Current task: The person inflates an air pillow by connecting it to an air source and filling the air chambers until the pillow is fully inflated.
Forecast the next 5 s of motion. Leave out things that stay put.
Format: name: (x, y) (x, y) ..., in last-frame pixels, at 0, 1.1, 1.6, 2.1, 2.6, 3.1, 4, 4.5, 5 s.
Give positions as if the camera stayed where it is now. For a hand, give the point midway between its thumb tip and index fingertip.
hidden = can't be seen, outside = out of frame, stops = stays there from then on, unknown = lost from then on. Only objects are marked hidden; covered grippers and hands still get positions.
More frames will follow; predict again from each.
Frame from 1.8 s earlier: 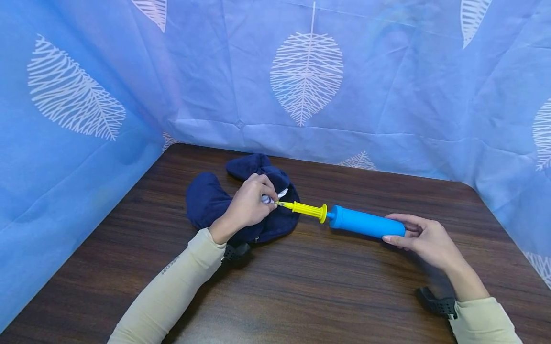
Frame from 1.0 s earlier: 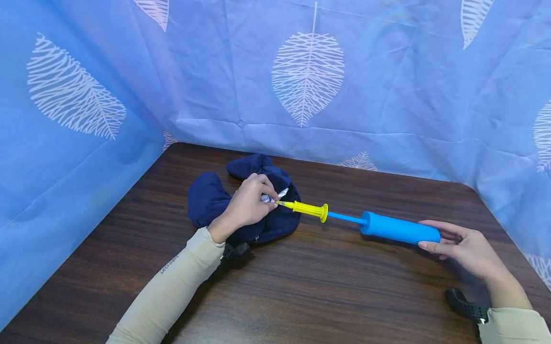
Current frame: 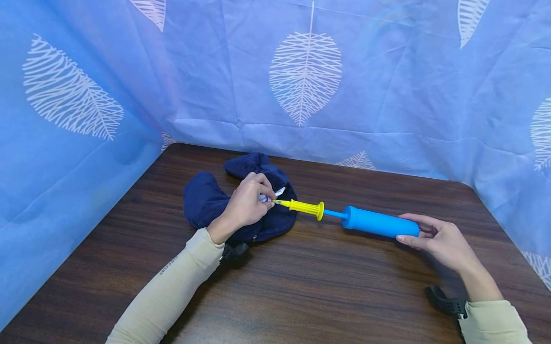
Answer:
blue and yellow hand pump: (368, 222) (372, 224) (391, 229) (378, 227) (358, 223) (349, 221) (375, 226) (393, 229) (399, 233)
right hand: (404, 225) (411, 229) (431, 234) (419, 232) (394, 226) (381, 224) (414, 229) (434, 232) (440, 233)

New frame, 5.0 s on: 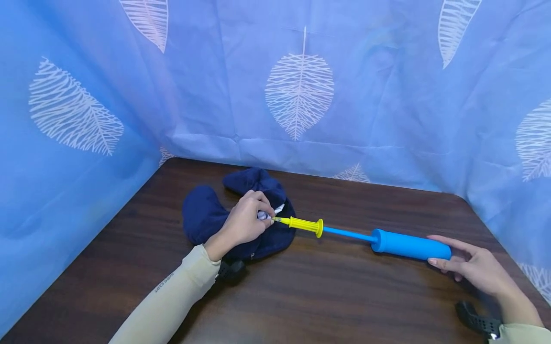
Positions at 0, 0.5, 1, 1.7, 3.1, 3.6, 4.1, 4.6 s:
blue and yellow hand pump: (395, 244) (377, 241) (354, 236) (346, 235) (394, 245) (383, 243) (362, 239) (345, 236)
right hand: (435, 243) (416, 242) (389, 238) (380, 236) (432, 243) (423, 243) (399, 241) (378, 239)

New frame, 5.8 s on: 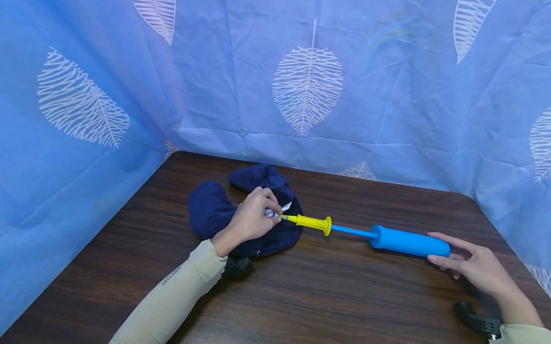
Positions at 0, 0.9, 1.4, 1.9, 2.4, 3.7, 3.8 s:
blue and yellow hand pump: (395, 241) (394, 239) (371, 237) (352, 232) (356, 234) (402, 244) (398, 243)
right hand: (435, 241) (434, 241) (409, 239) (386, 235) (392, 236) (444, 244) (439, 244)

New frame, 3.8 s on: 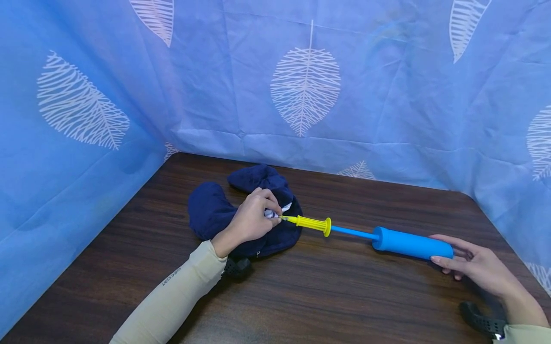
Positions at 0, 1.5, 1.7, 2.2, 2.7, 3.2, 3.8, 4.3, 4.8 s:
blue and yellow hand pump: (397, 242) (357, 235) (371, 237) (402, 243) (400, 244) (376, 237) (355, 234) (357, 236) (391, 241)
right hand: (437, 243) (396, 238) (409, 239) (446, 241) (441, 243) (415, 240) (389, 237) (394, 238) (431, 241)

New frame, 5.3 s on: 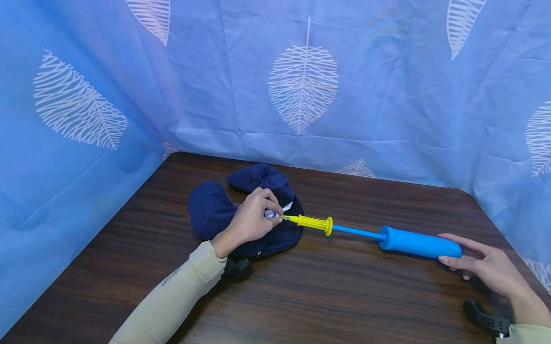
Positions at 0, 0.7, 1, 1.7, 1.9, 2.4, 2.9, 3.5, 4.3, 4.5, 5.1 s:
blue and yellow hand pump: (404, 242) (376, 236) (360, 234) (356, 234) (366, 235) (399, 241) (408, 244) (394, 241) (363, 236) stops
right hand: (447, 239) (415, 238) (397, 235) (393, 235) (404, 235) (440, 239) (449, 242) (432, 241) (401, 237) (394, 236) (401, 238)

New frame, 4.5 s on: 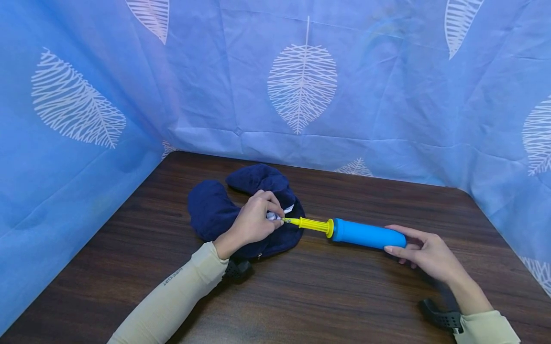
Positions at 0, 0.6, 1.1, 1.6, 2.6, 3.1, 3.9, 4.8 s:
blue and yellow hand pump: (356, 233) (361, 234) (390, 238) (398, 243) (363, 237) (355, 237) (386, 241) (400, 243)
right hand: (392, 235) (399, 237) (430, 238) (437, 241) (400, 239) (389, 239) (423, 242) (438, 242)

